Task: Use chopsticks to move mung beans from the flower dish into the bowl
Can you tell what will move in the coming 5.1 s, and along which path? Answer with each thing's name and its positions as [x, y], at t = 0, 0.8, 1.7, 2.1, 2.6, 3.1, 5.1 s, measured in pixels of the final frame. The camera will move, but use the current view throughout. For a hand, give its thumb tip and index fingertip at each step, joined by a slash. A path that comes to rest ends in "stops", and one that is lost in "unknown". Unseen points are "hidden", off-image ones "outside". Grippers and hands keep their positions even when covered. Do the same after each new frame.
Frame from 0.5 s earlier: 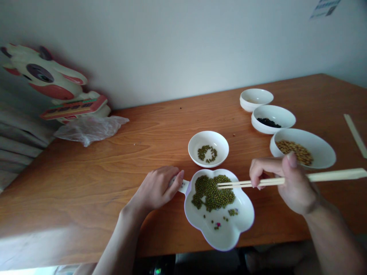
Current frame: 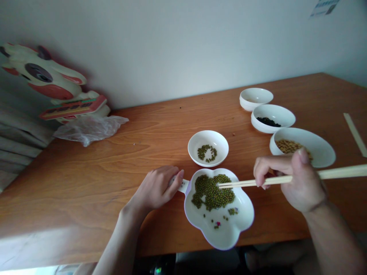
pair of wooden chopsticks: [287, 180] [281, 180] [277, 161] [284, 159] [250, 186] [254, 199] hidden
right hand: [299, 151]/[261, 190] [286, 154]/[257, 191] [266, 160]/[264, 167] [271, 157]/[255, 169] [227, 194]/[222, 205] [227, 202]/[224, 213] unknown

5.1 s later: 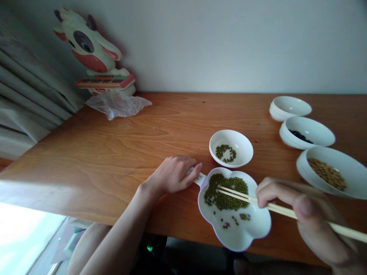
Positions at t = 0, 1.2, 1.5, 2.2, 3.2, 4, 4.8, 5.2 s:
pair of wooden chopsticks: hidden [294, 211] [289, 212] [285, 215] [284, 214] [285, 215] [339, 199] [304, 218]

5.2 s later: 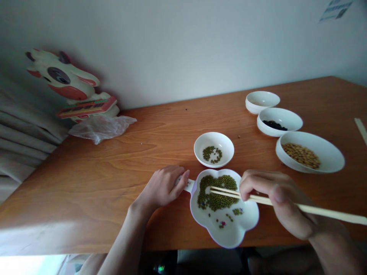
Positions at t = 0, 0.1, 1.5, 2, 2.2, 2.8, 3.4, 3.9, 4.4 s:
pair of wooden chopsticks: [275, 202] [275, 202] [274, 200] [280, 188] [280, 197] [282, 194] [290, 186] [288, 189] [284, 189]
right hand: [272, 194]/[249, 207] [269, 193]/[249, 207] [261, 186]/[247, 204] [279, 172]/[255, 192] [247, 187]/[249, 201] [263, 176]/[250, 198] [273, 166]/[257, 189] [275, 166]/[255, 191] [270, 167]/[256, 192]

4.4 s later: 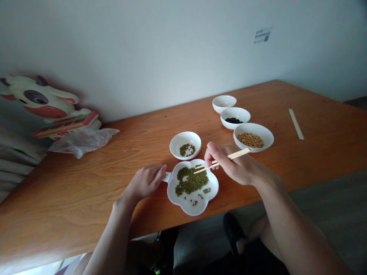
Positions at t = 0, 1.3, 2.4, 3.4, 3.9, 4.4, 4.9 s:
pair of wooden chopsticks: [222, 160] [226, 162] [225, 163] [231, 159] [228, 161] [226, 163] [229, 161]
right hand: [209, 147]/[210, 168] [211, 152]/[215, 170] [211, 151]/[212, 172] [219, 146]/[217, 170] [212, 151]/[215, 171] [209, 152]/[212, 172] [215, 149]/[214, 170]

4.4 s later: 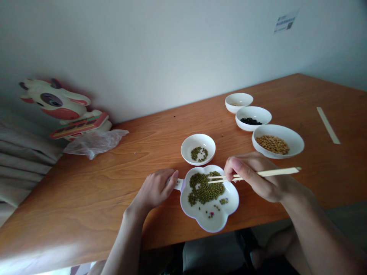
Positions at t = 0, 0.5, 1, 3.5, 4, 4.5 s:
pair of wooden chopsticks: [252, 175] [257, 173] [256, 152] hidden [251, 179] hidden
right hand: [231, 162]/[233, 183] [240, 159]/[236, 182] [264, 129]/[231, 154] unknown

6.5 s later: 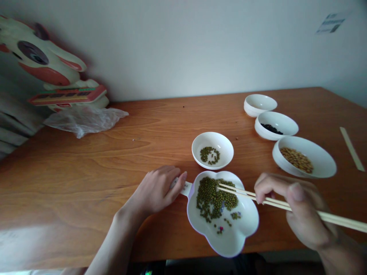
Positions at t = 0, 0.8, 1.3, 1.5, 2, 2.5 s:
pair of wooden chopsticks: [284, 205] [283, 206] [299, 186] [298, 183] [278, 205] [271, 204]
right hand: [295, 189]/[265, 210] [281, 188]/[260, 206] outside/[287, 189] [359, 164]/[277, 177] [283, 187]/[251, 205] [268, 187]/[246, 205]

